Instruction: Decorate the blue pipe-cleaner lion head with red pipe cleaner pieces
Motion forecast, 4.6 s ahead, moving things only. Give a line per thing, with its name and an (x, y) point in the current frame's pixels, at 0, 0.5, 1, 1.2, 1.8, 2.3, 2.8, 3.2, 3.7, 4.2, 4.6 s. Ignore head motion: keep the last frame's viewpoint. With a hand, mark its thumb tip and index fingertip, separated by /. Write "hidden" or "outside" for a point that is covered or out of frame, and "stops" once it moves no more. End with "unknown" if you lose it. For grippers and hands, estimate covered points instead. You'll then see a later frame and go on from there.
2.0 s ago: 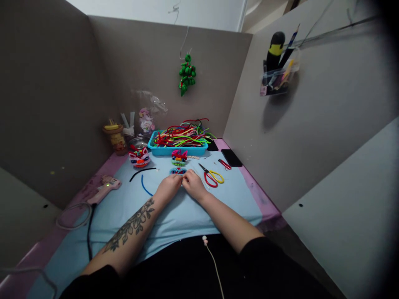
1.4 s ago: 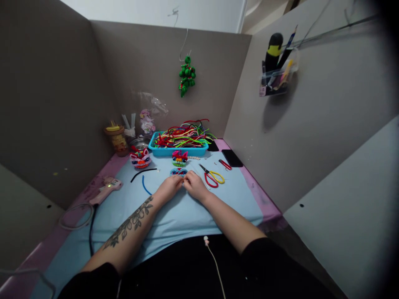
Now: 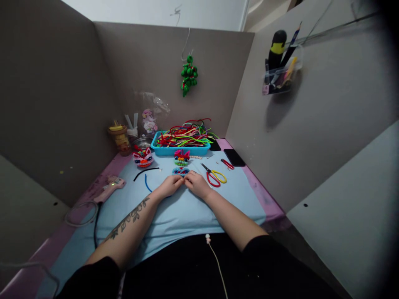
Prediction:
small red pipe cleaner piece: hidden hidden (184, 174) (180, 174) (163, 165) (161, 165) (166, 163) (166, 166) (173, 169) stops
left hand: (184, 180)/(182, 187) (183, 183)/(184, 187) (183, 176)/(185, 177) (178, 177)/(179, 176) (163, 164)/(162, 163) (159, 165)/(160, 165) (165, 168)/(164, 164) (165, 168)/(164, 166) (172, 169)/(171, 169) stops
right hand: (186, 180)/(184, 183) (186, 182)/(184, 184) (199, 170)/(196, 175) (198, 170)/(197, 166) (220, 155)/(218, 154) (211, 158)/(211, 158) (214, 157)/(212, 156) (213, 157)/(213, 158) (182, 173)/(178, 170) (183, 177)/(180, 178) (183, 177)/(179, 179)

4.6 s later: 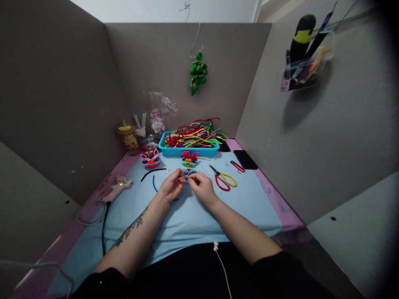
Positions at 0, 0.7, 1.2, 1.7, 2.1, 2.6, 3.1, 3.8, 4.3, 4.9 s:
left hand: (180, 170)/(180, 170) (179, 174)/(180, 172) (164, 169)/(176, 164) (161, 171)/(178, 164) (162, 171)/(177, 164) (162, 170)/(177, 164) (164, 168)/(178, 165) stops

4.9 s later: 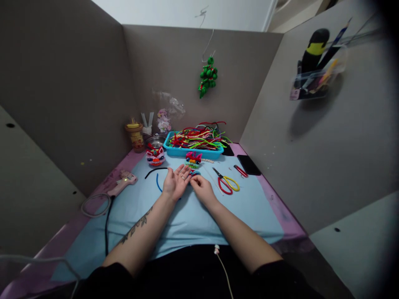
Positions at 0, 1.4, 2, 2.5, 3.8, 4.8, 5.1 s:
small red pipe cleaner piece: (183, 177) (187, 172) (186, 170) (182, 169) (184, 173) (187, 172) (176, 169)
left hand: (170, 167)/(183, 165) (188, 172)/(187, 171) (187, 172)/(185, 169) (181, 168)/(181, 168) (180, 169)/(177, 172) (187, 173)/(185, 173) (176, 168)/(174, 169)
right hand: (191, 181)/(191, 184) (192, 178)/(194, 183) (194, 178)/(196, 181) (194, 178)/(196, 181) (195, 178)/(198, 181) (198, 176)/(200, 177) (196, 179)/(197, 181)

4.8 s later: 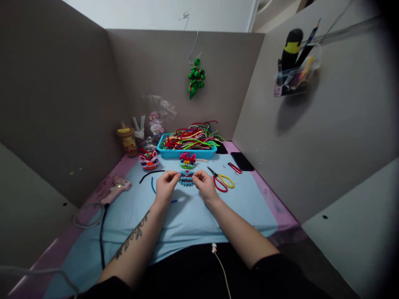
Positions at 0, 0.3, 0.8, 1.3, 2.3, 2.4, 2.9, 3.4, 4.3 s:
small red pipe cleaner piece: (181, 174) (170, 172) (159, 173) (164, 173) (184, 182) stops
left hand: (181, 175)/(179, 175) (170, 171)/(168, 172) (160, 175)/(157, 171) (164, 172)/(167, 172) (184, 181)/(184, 185) stops
right hand: (193, 177)/(195, 178) (190, 180)/(192, 182) (190, 185)/(188, 188) (193, 183)/(191, 185) (187, 185)/(184, 184) (187, 185)/(183, 184) (188, 185)/(183, 184) stops

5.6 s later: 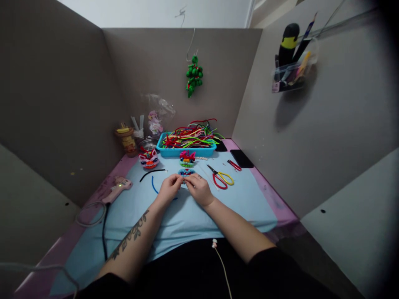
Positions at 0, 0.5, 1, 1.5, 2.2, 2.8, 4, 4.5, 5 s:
right hand: (187, 181)/(182, 180) (186, 182)/(183, 185) (188, 182)/(184, 184) (188, 181)/(185, 183) (188, 182)/(186, 184) (187, 181)/(184, 183) (197, 177)/(194, 177) (205, 168)/(205, 173) (186, 181)/(182, 179)

